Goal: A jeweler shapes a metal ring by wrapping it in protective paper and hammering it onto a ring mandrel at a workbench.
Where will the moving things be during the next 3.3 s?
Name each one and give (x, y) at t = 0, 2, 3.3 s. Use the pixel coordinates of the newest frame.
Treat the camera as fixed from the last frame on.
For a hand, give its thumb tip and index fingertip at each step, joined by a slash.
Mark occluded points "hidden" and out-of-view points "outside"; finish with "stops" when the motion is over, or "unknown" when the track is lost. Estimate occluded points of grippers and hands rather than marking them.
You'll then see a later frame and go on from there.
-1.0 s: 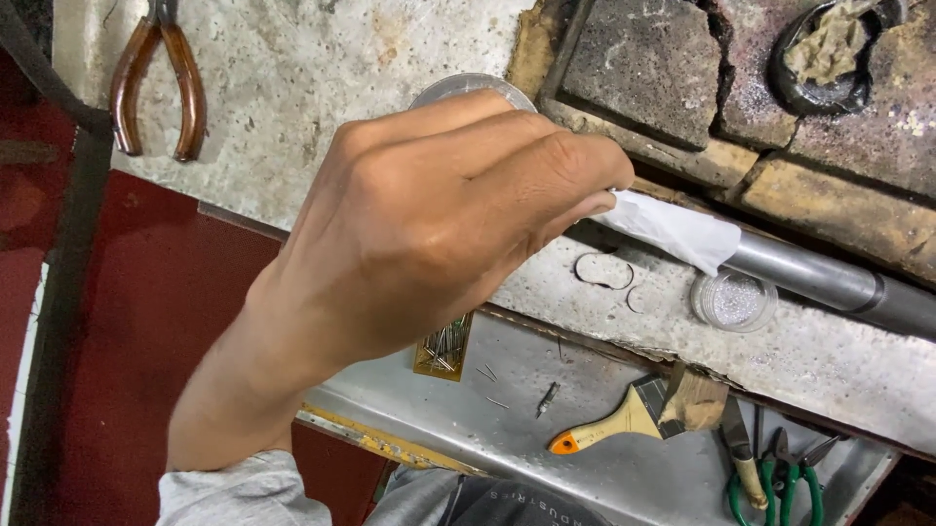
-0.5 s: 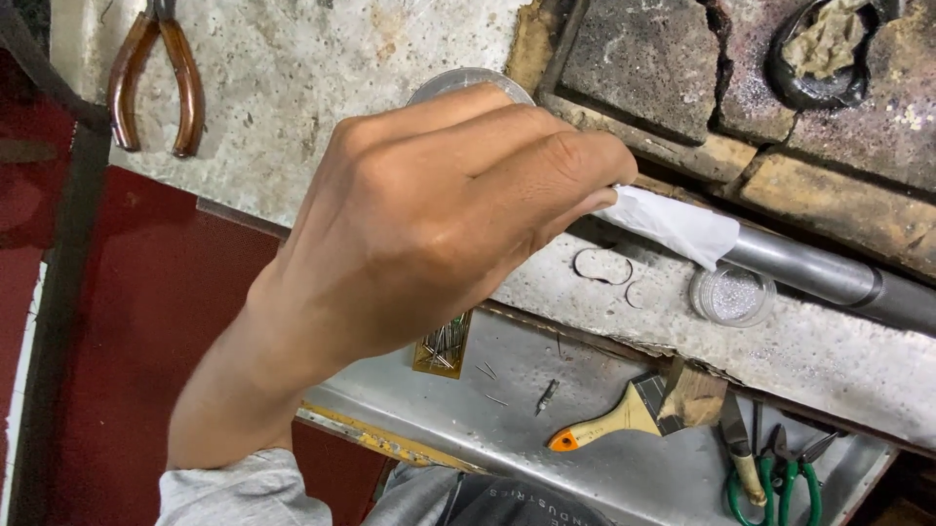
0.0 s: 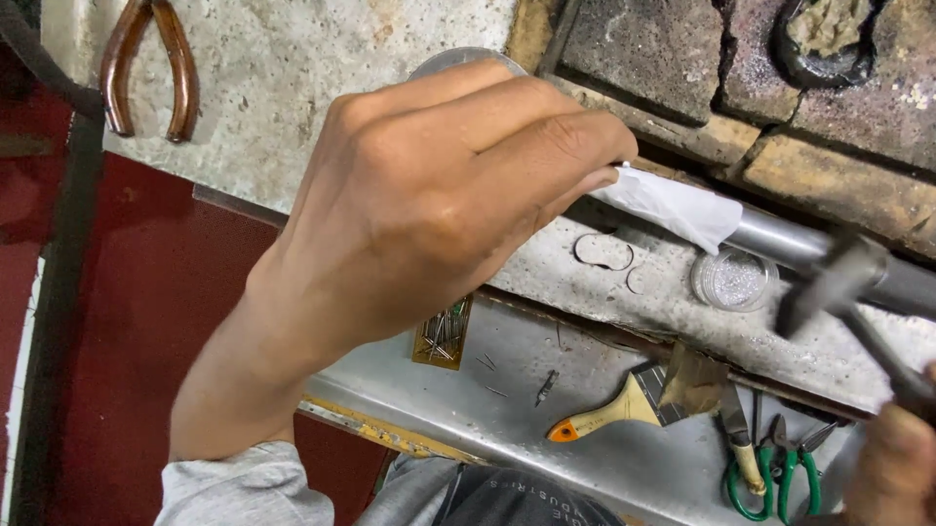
small steel hammer: (856, 314) (730, 192) (703, 189)
left hand: (601, 126)/(605, 158) (576, 135)/(583, 165) (576, 144)/(579, 171)
right hand: (915, 355)/(918, 422) (847, 368)/(868, 288) (811, 336)/(843, 279)

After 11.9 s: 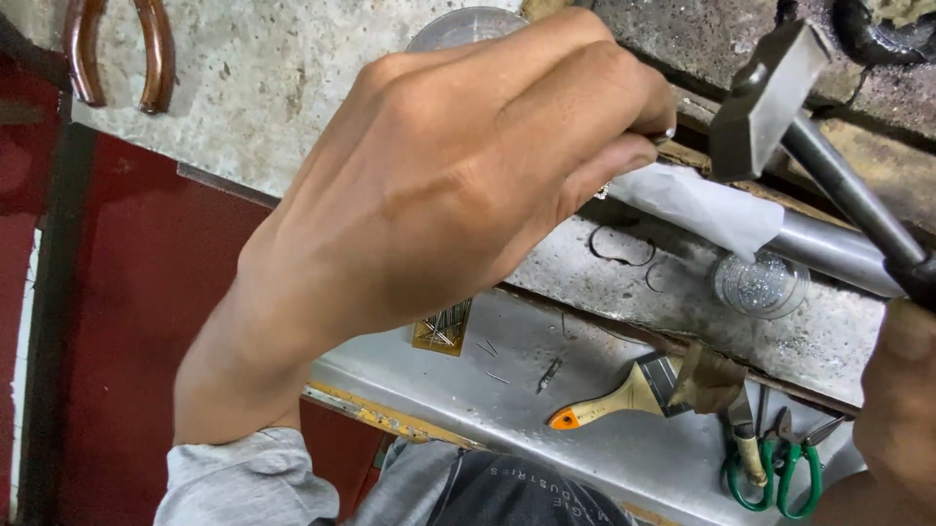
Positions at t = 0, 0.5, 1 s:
small steel hammer: hidden (794, 160) (883, 190)
left hand: (648, 127)/(643, 141) (640, 116)/(638, 129) (628, 119)/(626, 133)

